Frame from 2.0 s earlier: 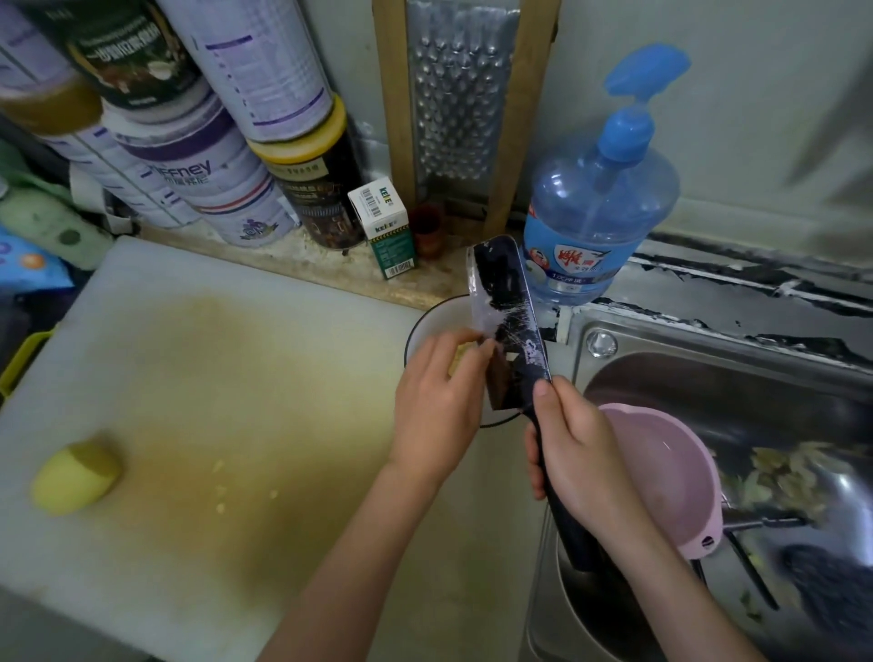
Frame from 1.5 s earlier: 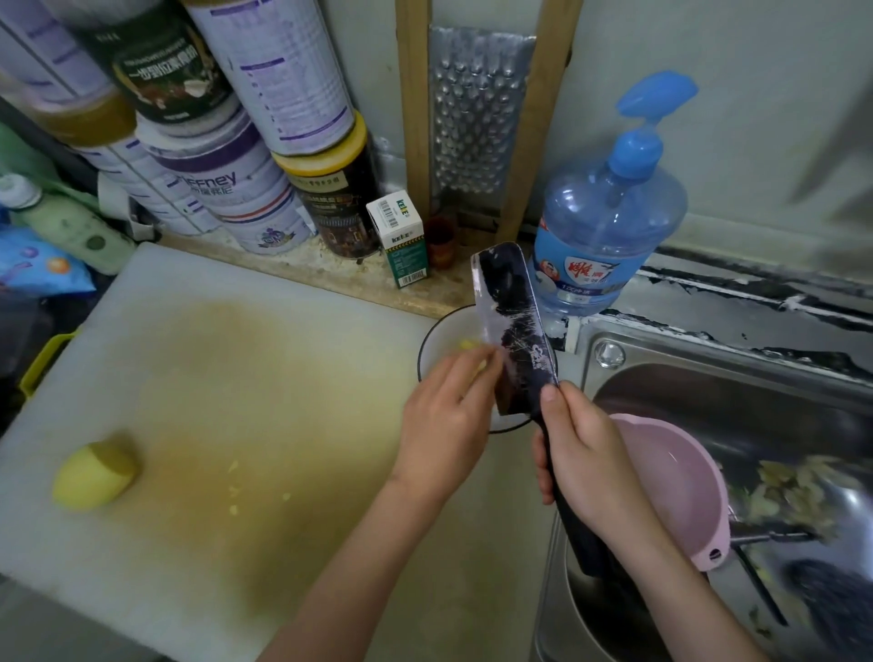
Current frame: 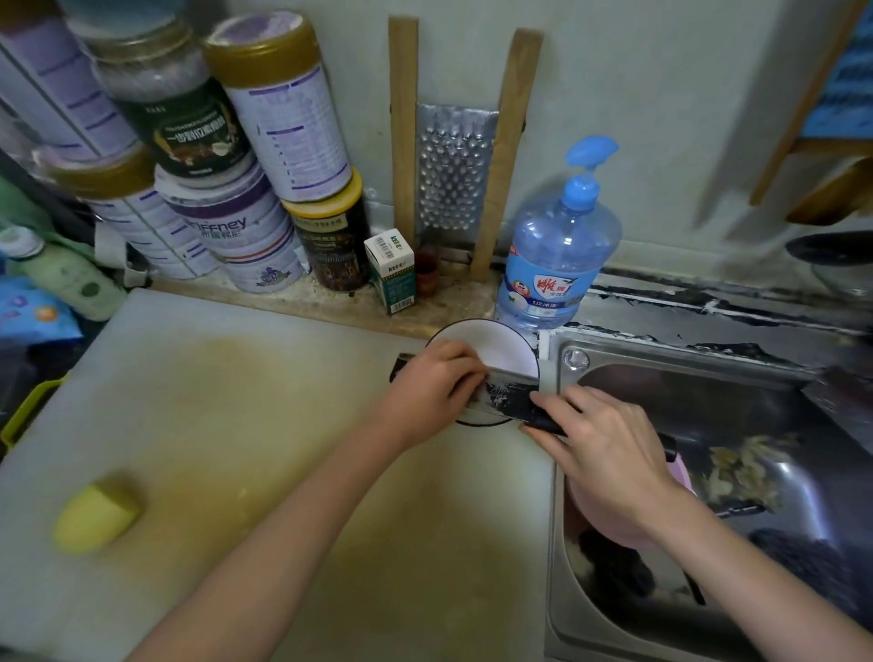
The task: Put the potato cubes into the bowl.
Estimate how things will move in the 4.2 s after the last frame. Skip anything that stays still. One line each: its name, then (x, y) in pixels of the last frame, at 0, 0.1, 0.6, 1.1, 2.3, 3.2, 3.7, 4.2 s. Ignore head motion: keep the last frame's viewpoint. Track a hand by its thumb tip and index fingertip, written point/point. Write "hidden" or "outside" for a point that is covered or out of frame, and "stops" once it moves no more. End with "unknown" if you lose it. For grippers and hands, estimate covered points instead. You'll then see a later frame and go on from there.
black cleaver knife: (513, 396) (518, 398) (467, 404) (358, 494) (249, 570) (427, 439) (533, 390) (520, 414)
few small potato bits: (244, 497) (244, 497) (244, 497) (244, 497) (237, 533) (412, 402) (469, 370) hidden
left hand: (479, 374)/(479, 376) (483, 367)/(485, 368) (305, 483)/(300, 449) (236, 533)/(222, 495) (231, 539)/(251, 519) (405, 404)/(418, 385) (458, 399)/(466, 390) (432, 435)/(420, 422)
right hand: (528, 423)/(539, 398) (534, 425)/(544, 402) (499, 443)/(490, 430) (377, 516)/(371, 521) (261, 598)/(250, 630) (447, 460)/(436, 484) (550, 409)/(545, 426) (543, 438)/(543, 462)

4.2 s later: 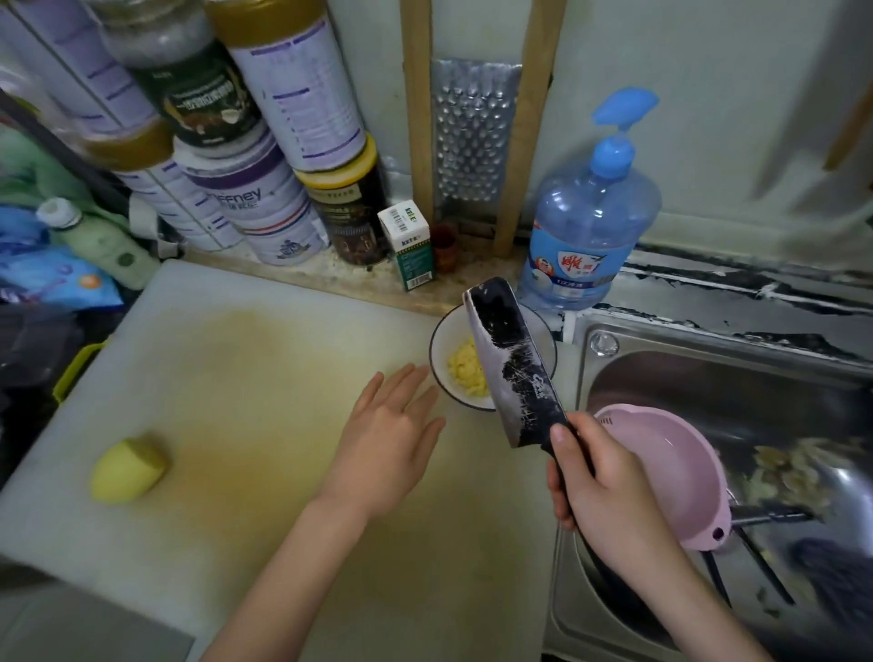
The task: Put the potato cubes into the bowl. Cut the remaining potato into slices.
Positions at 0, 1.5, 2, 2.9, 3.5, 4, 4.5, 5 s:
black cleaver knife: (527, 401) (146, 459) (229, 438) (241, 436) (238, 435) (227, 439) (239, 438) (245, 427)
peeled potato chunk: (127, 470) (155, 470) (230, 448) (247, 442) (245, 440) (236, 439) stops
left hand: (436, 417)/(428, 402) (162, 494)/(154, 445) (242, 467)/(227, 425) (237, 445)/(227, 419) (232, 440)/(228, 418) (221, 436)/(223, 418) stops
right hand: (550, 428)/(548, 454) (143, 502)/(162, 481) (232, 479)/(244, 457) (247, 479)/(248, 470) (245, 473)/(246, 468) (225, 449)/(252, 468) (234, 451)/(264, 470) (246, 460)/(264, 462)

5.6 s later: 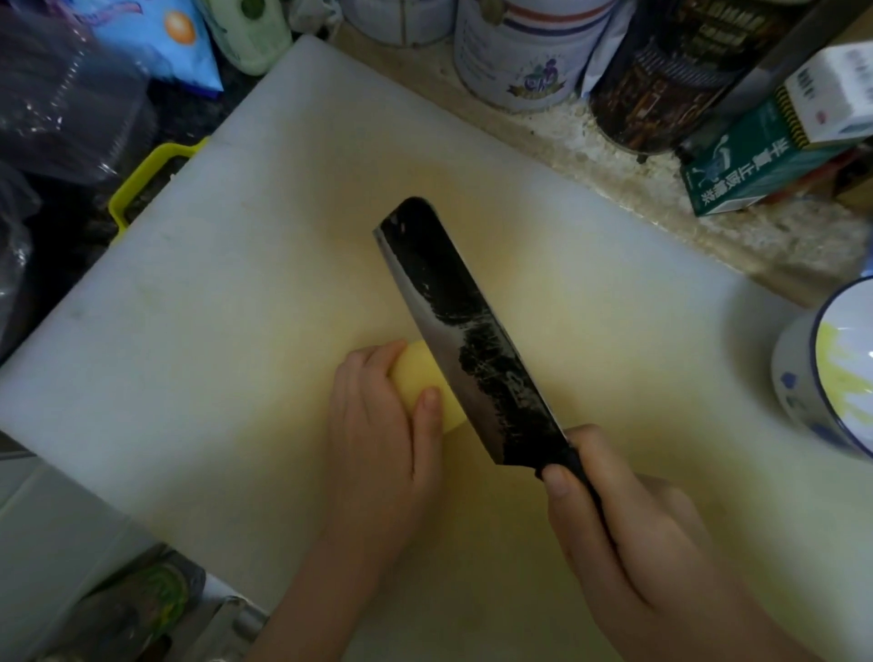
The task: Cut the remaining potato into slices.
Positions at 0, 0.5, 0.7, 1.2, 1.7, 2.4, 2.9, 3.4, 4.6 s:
black cleaver knife: (507, 397) (512, 403) (511, 401) (509, 401) (506, 409) (481, 394) (478, 352) (491, 411) (470, 402)
right hand: (561, 496)/(535, 474) (548, 502)/(526, 480) (545, 487)/(526, 480) (545, 488)/(531, 481) (540, 471)/(523, 471) (503, 441)/(517, 471) (503, 423)/(498, 422) (528, 515)/(508, 500) (499, 447)/(514, 477)

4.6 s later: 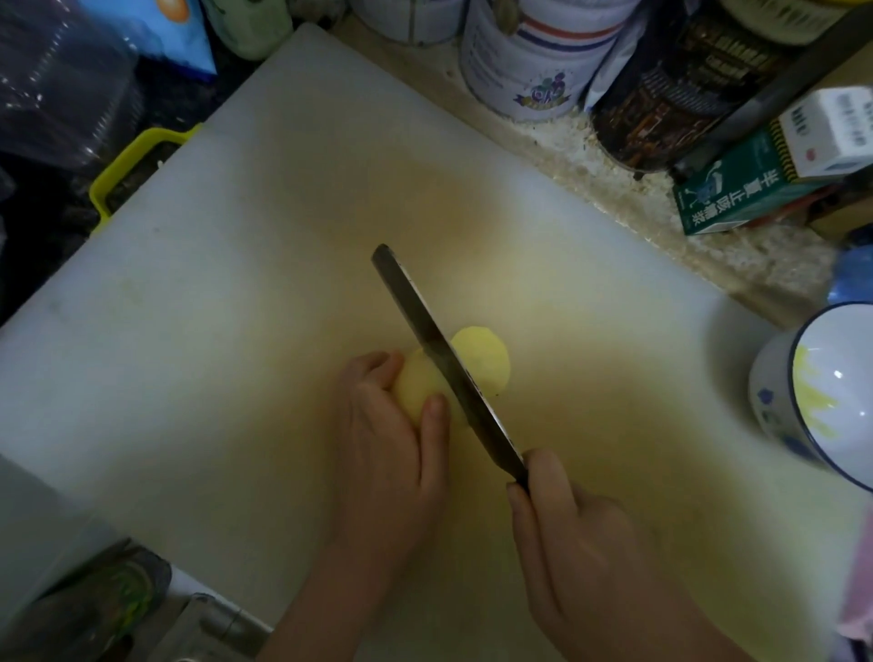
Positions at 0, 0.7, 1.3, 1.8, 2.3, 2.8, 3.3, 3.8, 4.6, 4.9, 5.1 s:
black cleaver knife: (479, 415) (454, 374) (500, 424) (504, 429) (504, 437) (510, 433) (494, 443) (483, 432) (492, 385) (587, 405) (615, 407)
peeled potato chunk: (427, 389) (430, 397) (426, 401) (427, 400) (427, 399) (426, 401) (424, 403) (422, 396) (426, 408) (425, 413) (367, 370)
left hand: (429, 390)/(402, 354) (429, 385)/(398, 356) (415, 388)/(401, 354) (421, 388)/(404, 354) (424, 389)/(401, 356) (424, 389)/(403, 359) (422, 390)/(402, 358) (428, 391)/(409, 364) (466, 401)/(410, 345) (474, 426)/(412, 347) (405, 386)/(345, 309)
right hand: (510, 462)/(518, 488) (474, 426)/(487, 429) (545, 533)/(540, 517) (536, 521)/(535, 524) (543, 509)/(533, 512) (549, 515)/(539, 514) (532, 511)/(531, 524) (509, 489)/(525, 517) (521, 467)/(521, 466) (620, 480)/(626, 500) (639, 466)/(653, 500)

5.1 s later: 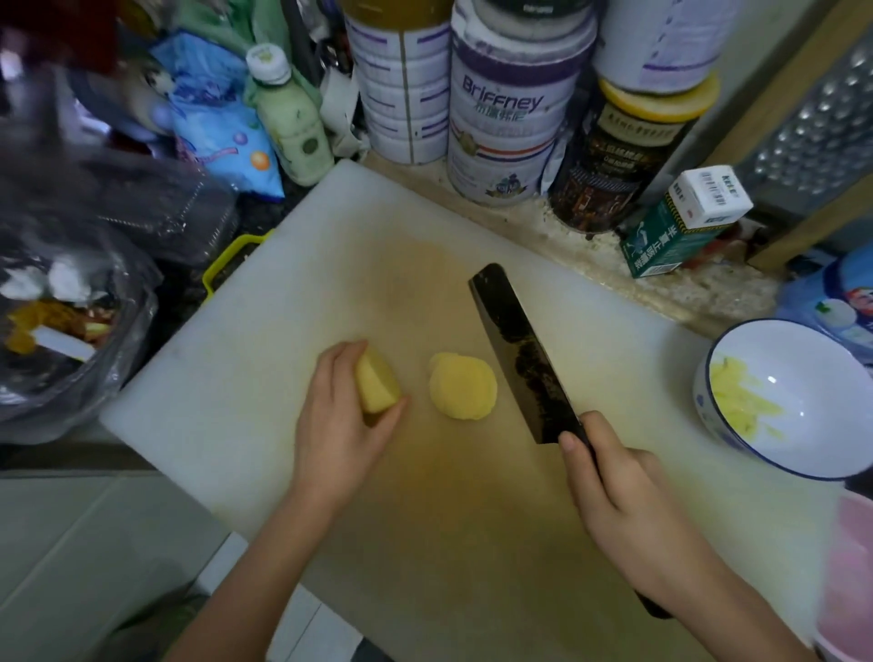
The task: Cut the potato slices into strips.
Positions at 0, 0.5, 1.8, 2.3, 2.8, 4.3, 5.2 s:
black cleaver knife: (542, 396) (577, 404) (569, 429) (570, 427) (531, 457) (438, 435) (442, 458)
peeled potato chunk: (374, 381) (339, 356) stops
stack of potato slices: (465, 388) (465, 388) (433, 428) (420, 428) (416, 426) (427, 449) (429, 449)
left hand: (405, 399)/(362, 343) (481, 430)/(450, 358) (466, 437)/(437, 387) (457, 447)/(430, 362) (444, 450)/(426, 378) (424, 465)/(409, 428) (416, 465)/(406, 430)
right hand: (560, 437)/(574, 464) (588, 438)/(595, 465) (597, 478)/(586, 479) (597, 477)/(585, 483) (564, 502)/(554, 506) (447, 476)/(456, 488) (450, 505)/(464, 516)

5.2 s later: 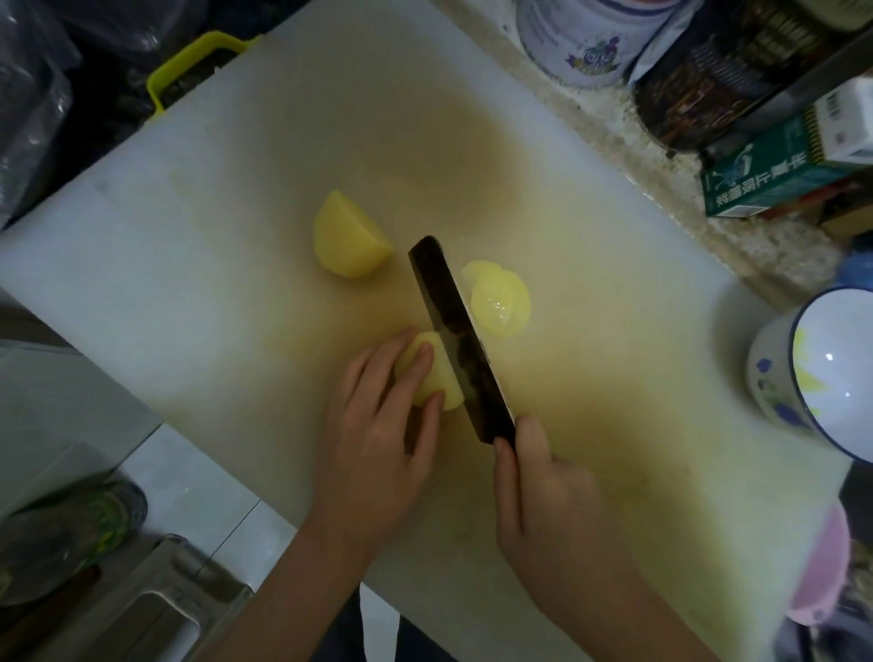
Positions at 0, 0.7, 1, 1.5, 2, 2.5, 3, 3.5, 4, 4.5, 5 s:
black cleaver knife: (477, 388) (490, 403) (467, 387) (481, 401) (465, 409) (479, 420) (461, 435) (464, 441) (457, 442) (458, 436) (482, 426)
left hand: (433, 390)/(424, 347) (418, 386)/(409, 347) (418, 384)/(409, 349) (407, 383)/(398, 353) (408, 384)/(401, 353) (400, 382)/(397, 357) (403, 382)/(401, 363) (392, 382)/(394, 369) (395, 384)/(399, 380) (395, 385)/(399, 381) (431, 363)/(425, 328)
right hand: (484, 444)/(496, 458) (505, 469)/(512, 482) (476, 440)/(488, 456) (504, 450)/(512, 477) (470, 478)/(480, 482) (491, 494)/(503, 493) (469, 503)/(476, 504) (472, 515)/(484, 531) (464, 513)/(477, 517) (473, 494)/(490, 505) (505, 486)/(527, 482)

